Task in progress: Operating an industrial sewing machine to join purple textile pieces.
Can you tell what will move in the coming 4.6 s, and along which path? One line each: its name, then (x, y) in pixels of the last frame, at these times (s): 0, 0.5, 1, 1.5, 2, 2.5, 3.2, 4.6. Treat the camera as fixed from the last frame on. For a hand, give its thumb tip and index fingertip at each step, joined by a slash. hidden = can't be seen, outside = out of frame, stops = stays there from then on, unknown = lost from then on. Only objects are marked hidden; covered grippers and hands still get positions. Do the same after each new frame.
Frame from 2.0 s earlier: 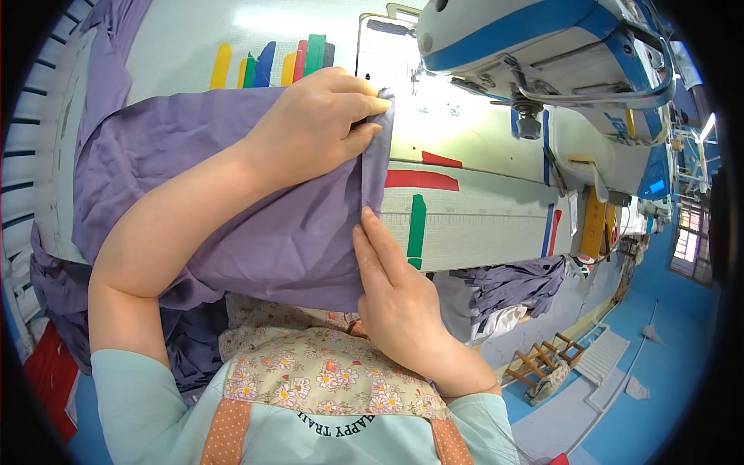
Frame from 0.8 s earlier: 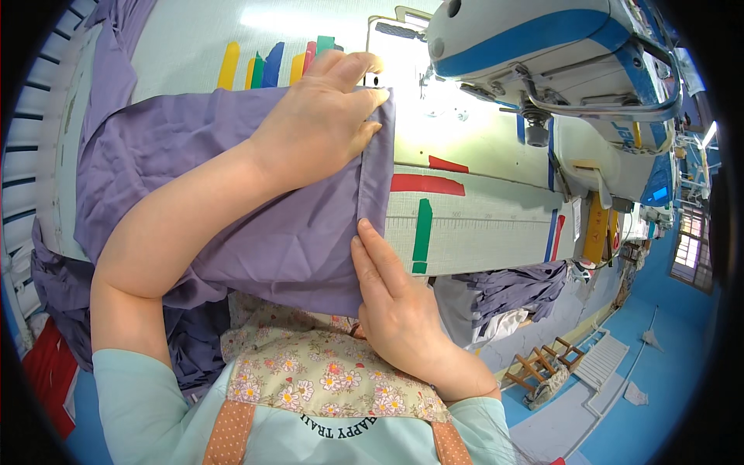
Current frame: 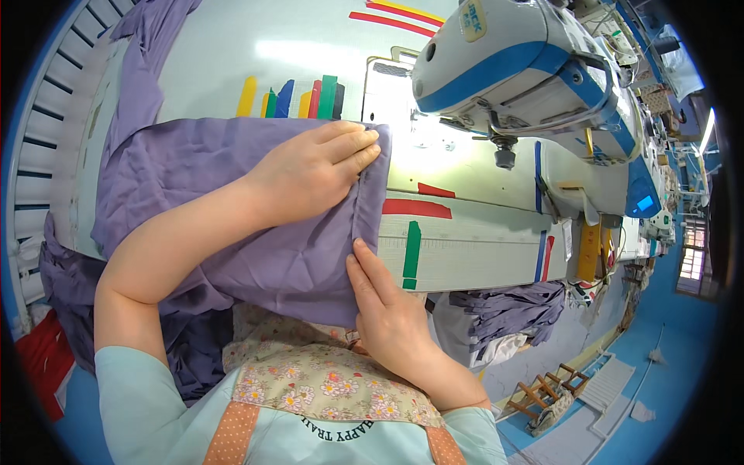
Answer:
large purple fabric panel: (270, 242) (294, 235) (300, 226) (298, 230) (295, 252) (276, 186) (282, 193) (285, 220)
left hand: (343, 175)/(376, 150) (380, 185)/(411, 155) (390, 176)/(420, 145) (386, 179)/(416, 159) (387, 215)/(411, 174) (351, 271)/(400, 199) (367, 280)/(400, 201) (342, 297)/(339, 280)
right hand: (375, 310)/(355, 264) (391, 307)/(383, 260) (396, 302)/(387, 256) (400, 309)/(387, 271) (391, 328)/(387, 296) (390, 319)/(385, 313) (499, 278)/(499, 273) (432, 323)/(417, 322)

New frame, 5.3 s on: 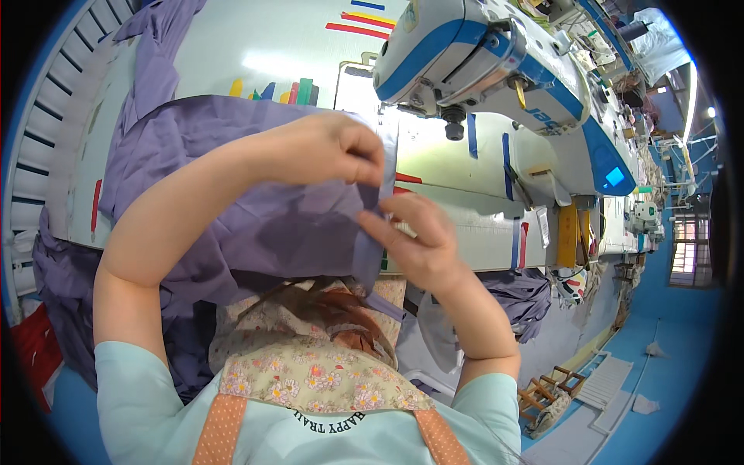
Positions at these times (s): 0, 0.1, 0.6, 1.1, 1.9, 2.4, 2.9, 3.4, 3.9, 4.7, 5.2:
large purple fabric panel: (262, 203) (262, 203) (264, 213) (262, 222) (265, 223) (268, 224) (267, 225) (262, 227) (263, 223) (269, 209) (257, 209)
purple zipper: (367, 273) (378, 251) (389, 246) (389, 243) (391, 241) (393, 243) (391, 244) (390, 244) (391, 240) (410, 235) (348, 257)
left hand: (363, 196)/(361, 187) (366, 164)/(367, 144) (352, 181)/(378, 158) (344, 187)/(372, 161) (348, 183)/(364, 165) (348, 183)/(363, 163) (348, 183)/(363, 164) (344, 185)/(365, 164) (348, 177)/(364, 160) (352, 169)/(372, 149) (332, 347)/(354, 333)
right hand: (374, 235)/(363, 220) (387, 209)/(379, 192) (397, 184)/(385, 159) (395, 175)/(380, 154) (394, 170)/(382, 148) (395, 167)/(381, 148) (393, 177)/(381, 155) (394, 182)/(383, 156) (394, 180)/(382, 149) (400, 179)/(387, 159) (334, 364)/(328, 355)

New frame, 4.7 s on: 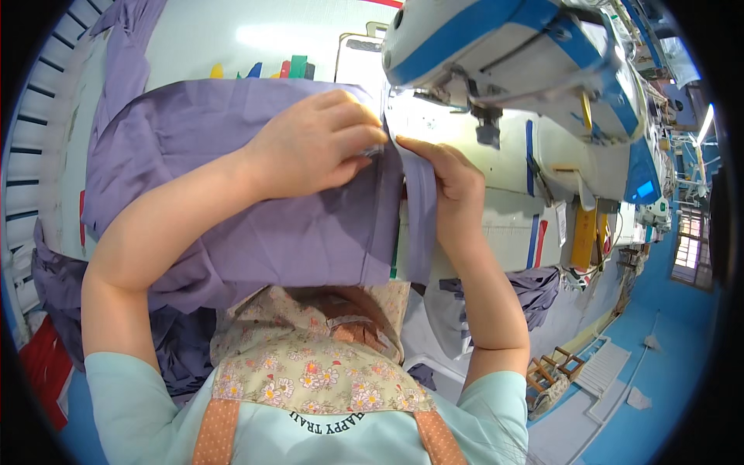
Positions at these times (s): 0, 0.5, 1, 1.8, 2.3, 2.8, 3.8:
large purple fabric panel: (262, 209) (248, 211) (247, 214) (247, 309) (252, 317) (258, 312) (260, 291)
purple zipper: (422, 232) (353, 253) (234, 204) (252, 241) (259, 236) (261, 232) (362, 312)
left hand: (357, 159)/(380, 137) (336, 353)/(360, 338) (225, 269)/(231, 255) (348, 352)/(331, 346) (250, 264)/(248, 253) (238, 257)/(251, 253) (346, 401)/(361, 396)
right hand: (412, 171)/(398, 147) (338, 363)/(332, 355) (326, 277)/(340, 268) (354, 333)/(343, 322) (361, 343)/(350, 338) (367, 344)/(357, 339) (355, 330)/(350, 323)

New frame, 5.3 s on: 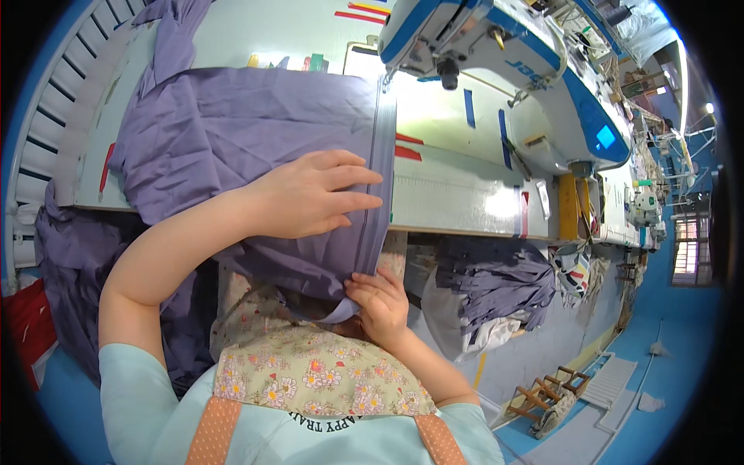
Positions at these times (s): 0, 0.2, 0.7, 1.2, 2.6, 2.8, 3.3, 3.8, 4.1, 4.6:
large purple fabric panel: (267, 157) (269, 155) (277, 165) (300, 121) (303, 137) (306, 152) (287, 127) (293, 126) (299, 126) (295, 135)
purple zipper: (373, 227) (376, 216) (386, 179) (385, 143) (381, 127) (382, 127) (381, 137) (378, 143) (340, 106) (348, 83)
left hand: (340, 217)/(369, 202) (342, 219)/(374, 207) (355, 141)/(372, 124) (366, 64)/(375, 50) (352, 117)/(380, 104) (328, 129)/(354, 89) (217, 183)/(224, 138) (348, 238)/(352, 227) (281, 167)/(284, 164) (357, 230)/(367, 247)
right hand: (358, 298)/(351, 292) (363, 293)/(356, 286) (368, 274)/(363, 267) (379, 240)/(374, 230) (388, 149)/(380, 135) (398, 150)/(381, 131) (377, 214)/(386, 178) (382, 231)/(394, 209) (389, 227)/(396, 221) (384, 235)/(387, 231)

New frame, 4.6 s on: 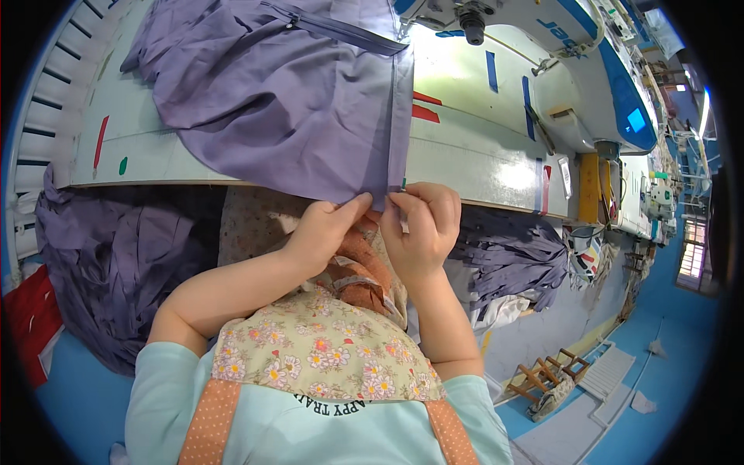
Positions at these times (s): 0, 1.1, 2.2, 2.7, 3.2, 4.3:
large purple fabric panel: (296, 93) (292, 94) (291, 90) (287, 80) (290, 80) (291, 87)
purple zipper: (355, 35) (355, 35) (355, 35) (355, 35) (355, 35) (392, 100)
left hand: (365, 196)/(376, 216) (355, 200)/(371, 229) (358, 276)/(360, 284) (348, 138)/(364, 125) (347, 150)/(361, 138) (356, 195)/(365, 189)
right hand: (395, 203)/(398, 199) (382, 212)/(373, 193) (378, 208)/(375, 197) (377, 212)/(374, 200) (377, 216)/(373, 202) (365, 215)/(367, 206)

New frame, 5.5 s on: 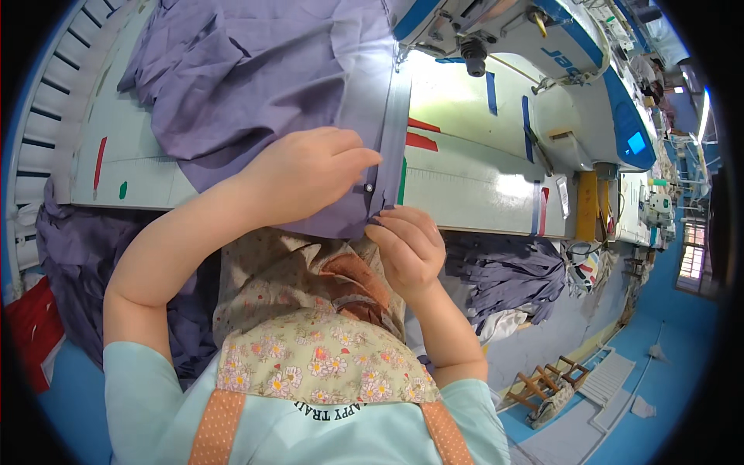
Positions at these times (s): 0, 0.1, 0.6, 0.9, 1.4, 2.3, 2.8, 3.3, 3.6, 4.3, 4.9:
large purple fabric panel: (279, 105) (278, 97) (284, 82) (283, 74) (284, 49) (278, 47) (276, 52) (283, 34) stops
purple zipper: (394, 122) (393, 116) (398, 99) (398, 90) (398, 74) (396, 83) (397, 84) (387, 72) (395, 82) stops
left hand: (339, 179)/(361, 165) (351, 170)/(379, 155) (348, 180)/(384, 167) (348, 172)/(386, 159) (357, 124)/(394, 117) (339, 133)/(374, 116) (353, 162)/(371, 153) (389, 89)/(386, 82) (389, 92)/(390, 85) (385, 118)/(387, 106) (379, 118)/(391, 106)
right hand: (377, 240)/(371, 230) (379, 240)/(372, 229) (382, 245)/(375, 233) (387, 234)/(380, 220) (398, 185)/(389, 162) (399, 154)/(396, 138) (412, 141)/(404, 124) (418, 113)/(430, 98) (386, 102)/(403, 98) (406, 105)/(407, 96) (407, 110)/(409, 105)

